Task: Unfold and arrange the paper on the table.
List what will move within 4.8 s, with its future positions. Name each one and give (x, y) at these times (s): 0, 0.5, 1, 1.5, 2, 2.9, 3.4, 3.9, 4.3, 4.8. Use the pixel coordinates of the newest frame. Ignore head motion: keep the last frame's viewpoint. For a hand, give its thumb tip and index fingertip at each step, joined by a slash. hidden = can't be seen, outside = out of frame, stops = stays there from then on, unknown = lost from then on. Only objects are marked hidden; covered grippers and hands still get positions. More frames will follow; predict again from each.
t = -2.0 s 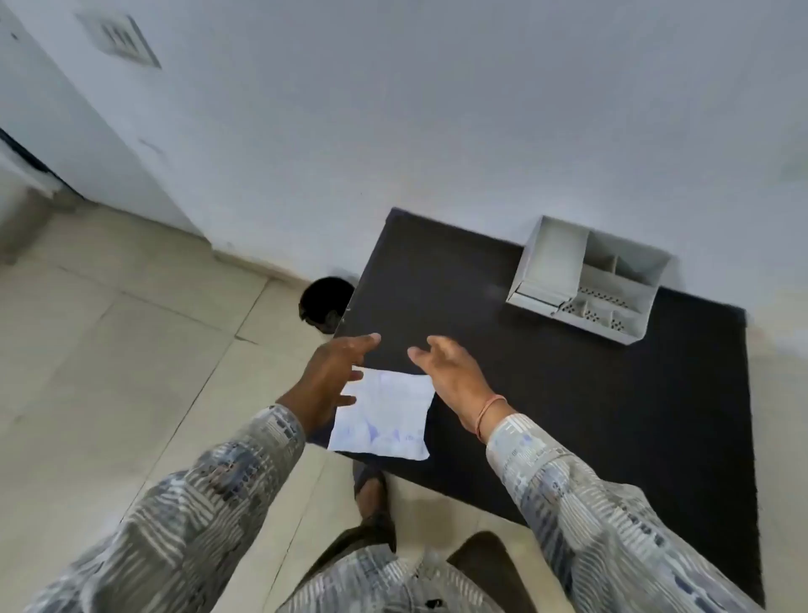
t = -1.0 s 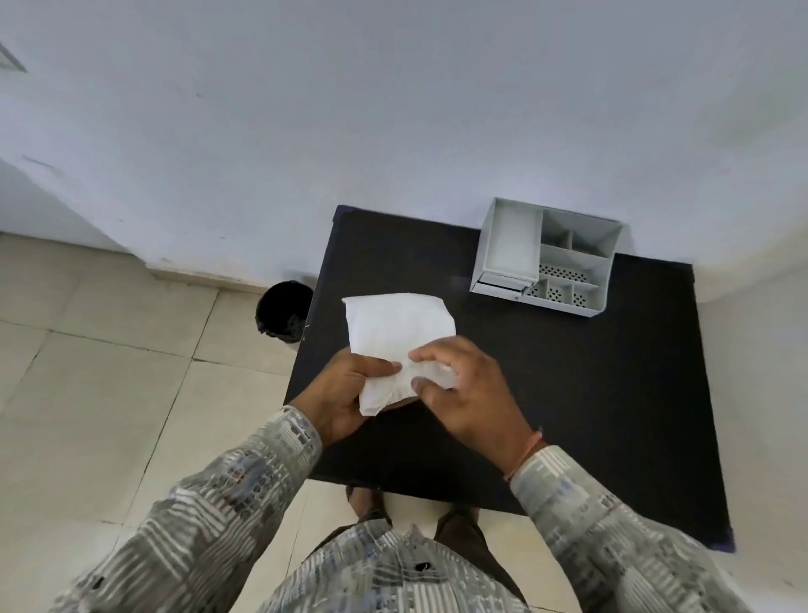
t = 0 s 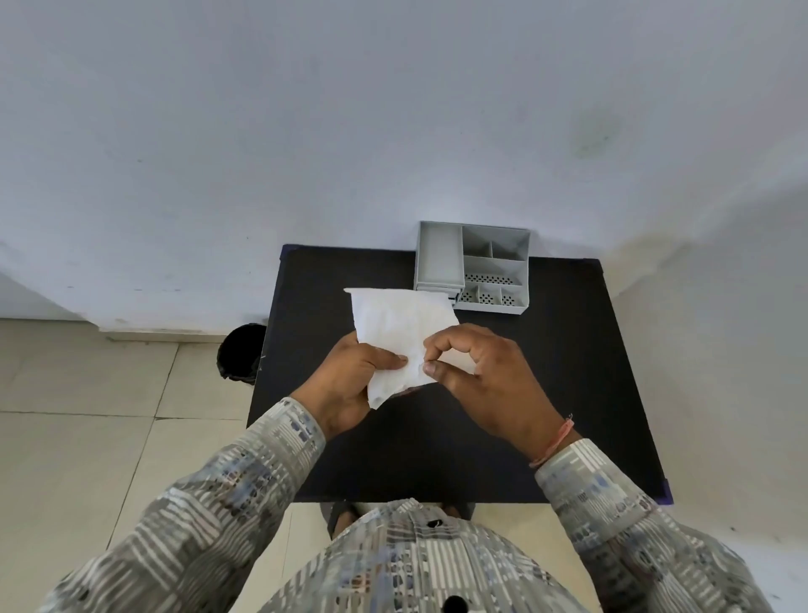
white paper wrapper with blue markings: (404, 339) (419, 346) (397, 362) (376, 384) (340, 418) (330, 428) (334, 422) (334, 418) (328, 425) (339, 419)
left hand: (409, 367)/(414, 329) (381, 316)/(411, 343) (379, 372)/(374, 355) (338, 361)/(351, 364) (316, 408)/(316, 412) (305, 422)/(298, 425) (306, 417)/(302, 415) (301, 412)/(301, 402) (304, 429)/(283, 411) (304, 431)/(294, 416)
right hand: (429, 365)/(430, 362) (450, 356)/(440, 349) (457, 334)/(453, 326) (425, 385)/(404, 376) (371, 426)/(375, 415) (373, 440)/(363, 429) (394, 425)/(396, 423) (407, 435)/(409, 436) (362, 423)/(373, 419) (379, 421)/(386, 428)

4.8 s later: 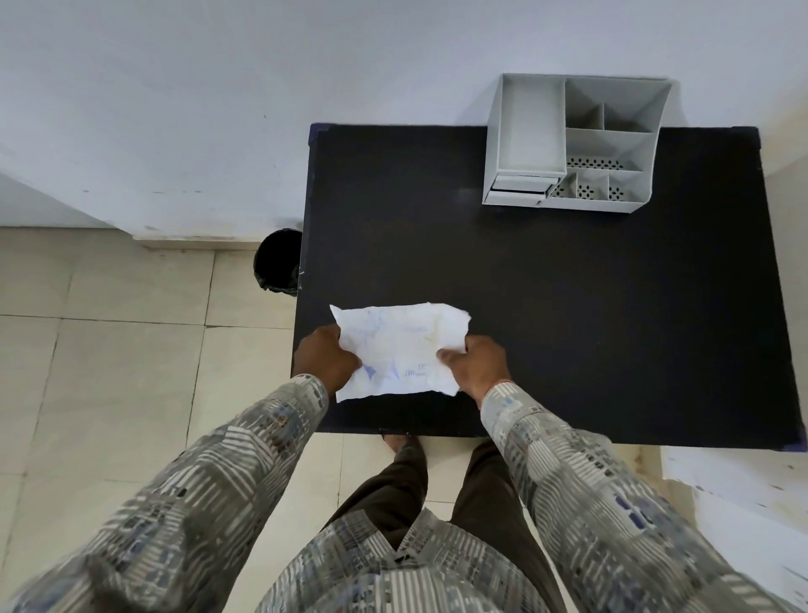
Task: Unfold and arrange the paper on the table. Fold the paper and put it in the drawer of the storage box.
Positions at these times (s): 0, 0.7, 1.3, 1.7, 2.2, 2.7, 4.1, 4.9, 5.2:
white paper wrapper with blue markings: (399, 350) (399, 353) (402, 357) (395, 363) (381, 365) (371, 367) (388, 364) stops
soft white paper pad in clear film: hidden hidden hidden (450, 360) (447, 360) (446, 362) (554, 274) (601, 280) (628, 296)
left hand: (358, 361)/(345, 343) (342, 354)/(342, 348) (359, 364)/(358, 356) (362, 364)/(343, 338) (397, 377)/(398, 334) (382, 393)/(385, 334) (514, 264)/(495, 273) (602, 295)/(581, 274) (617, 300)/(606, 282)
right hand: (445, 350)/(453, 357) (442, 354)/(438, 345) (428, 359)/(424, 354) (435, 374)/(435, 360) (427, 373)/(433, 361) (462, 367)/(472, 361) (568, 314)/(558, 291) (641, 302)/(636, 286) (649, 299)/(629, 273)

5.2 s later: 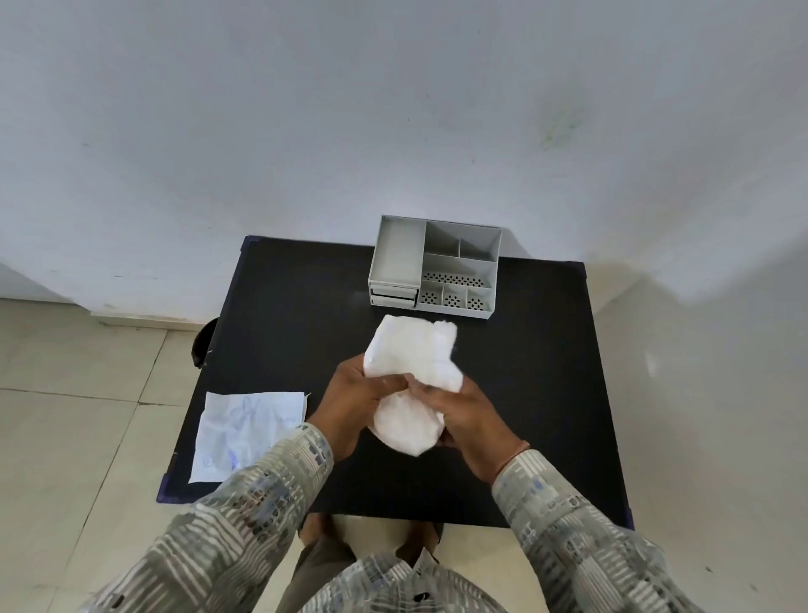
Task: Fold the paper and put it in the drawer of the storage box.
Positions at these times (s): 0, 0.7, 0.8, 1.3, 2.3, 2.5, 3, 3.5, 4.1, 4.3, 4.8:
soft white paper pad in clear film: (412, 378) (440, 326) (449, 329) (418, 322) (372, 320) (373, 334) (419, 338) (421, 333) (426, 318) stops
left hand: (404, 381)/(402, 367) (438, 348)/(436, 338) (444, 348)/(443, 339) (411, 340)/(418, 329) (355, 352)/(362, 322) (370, 341)/(367, 343) (384, 305)/(388, 279) (382, 301)/(389, 290) (382, 305)/(389, 293) (382, 303)/(390, 291) (378, 298)/(390, 297)
right hand: (415, 380)/(415, 361) (453, 342)/(445, 336) (446, 350)/(436, 341) (416, 343)/(430, 311) (374, 329)/(379, 326) (380, 351)/(381, 339) (427, 350)/(437, 341) (429, 343)/(438, 334) (436, 330)/(443, 319) stops

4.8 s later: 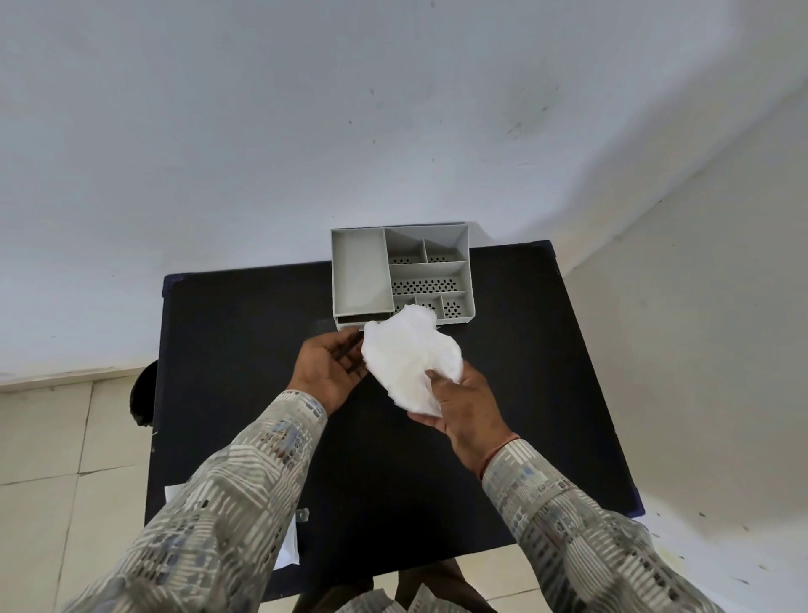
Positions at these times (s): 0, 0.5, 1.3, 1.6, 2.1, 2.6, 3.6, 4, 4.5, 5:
soft white paper pad in clear film: (410, 358) (409, 358) (406, 367) (392, 360) (376, 377) (376, 368) (367, 349) (368, 357) (370, 349) (369, 344)
small gray plastic drawer: (360, 322) (363, 336) (368, 359) (355, 355) (355, 355) (355, 355) (355, 355) (367, 355) (365, 348) (366, 343)
left hand: (353, 338)/(364, 330) (344, 348)/(336, 359) (351, 403)/(349, 395) (332, 361)/(355, 373) (377, 397)/(360, 369) (369, 393)/(356, 353) (343, 368)/(351, 362) (345, 373)/(347, 352) (342, 359)/(346, 328) (350, 341)/(351, 320)
right hand: (426, 370)/(428, 353) (422, 372)/(424, 353) (420, 379)/(422, 360) (404, 377)/(403, 356) (383, 368)/(370, 356) (388, 387)/(389, 358) (387, 361)/(384, 348) (390, 383)/(388, 355) (391, 365)/(386, 339) (381, 346)/(385, 315)

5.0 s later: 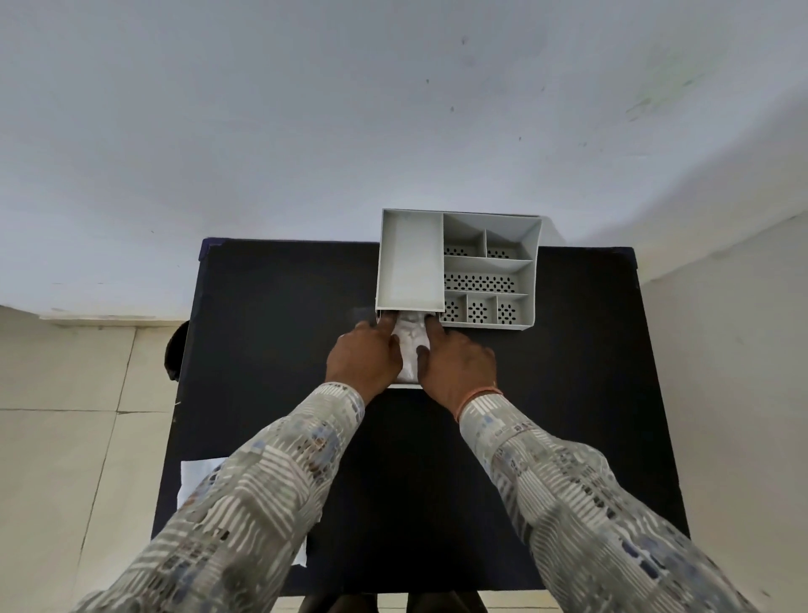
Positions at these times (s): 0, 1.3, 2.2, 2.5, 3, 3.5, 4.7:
soft white paper pad in clear film: (410, 346) (409, 340) hidden hidden (409, 325) stops
small gray plastic drawer: (409, 351) (407, 346) (405, 315) (407, 316) (406, 320) (409, 333) (409, 332)
left hand: (389, 340)/(392, 315) (400, 368)/(401, 344) (375, 321)/(385, 312) (379, 334)/(389, 323) (375, 333)/(383, 329) (399, 337)/(390, 333) (388, 322)/(367, 328)
right hand: (423, 350)/(432, 315) (410, 375)/(413, 351) (447, 317)/(436, 312) (435, 318)/(426, 316) (415, 331)/(409, 323) (422, 344)/(417, 343) (417, 344)/(420, 342)

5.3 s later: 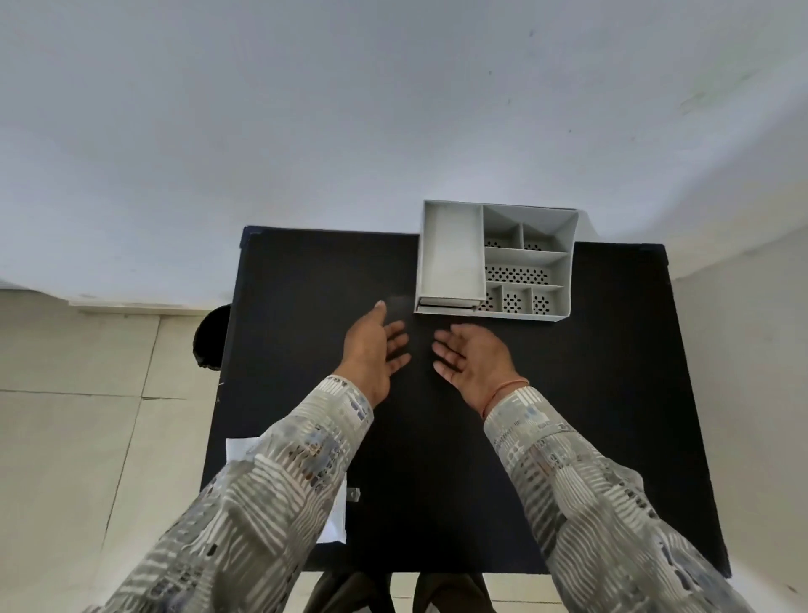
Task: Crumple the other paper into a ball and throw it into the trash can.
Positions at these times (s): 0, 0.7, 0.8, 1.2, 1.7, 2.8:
white paper wrapper with blue markings: (284, 490) (180, 603) outside hidden hidden outside
left hand: (378, 311)/(384, 316) (268, 515)/(232, 484) (267, 524)/(233, 479) (110, 591)/(111, 553) outside (1, 336)/(8, 344)
right hand: (441, 334)/(432, 331) (296, 490)/(301, 488) (262, 499)/(259, 501) (147, 540)/(134, 518) outside (105, 332)/(102, 334)

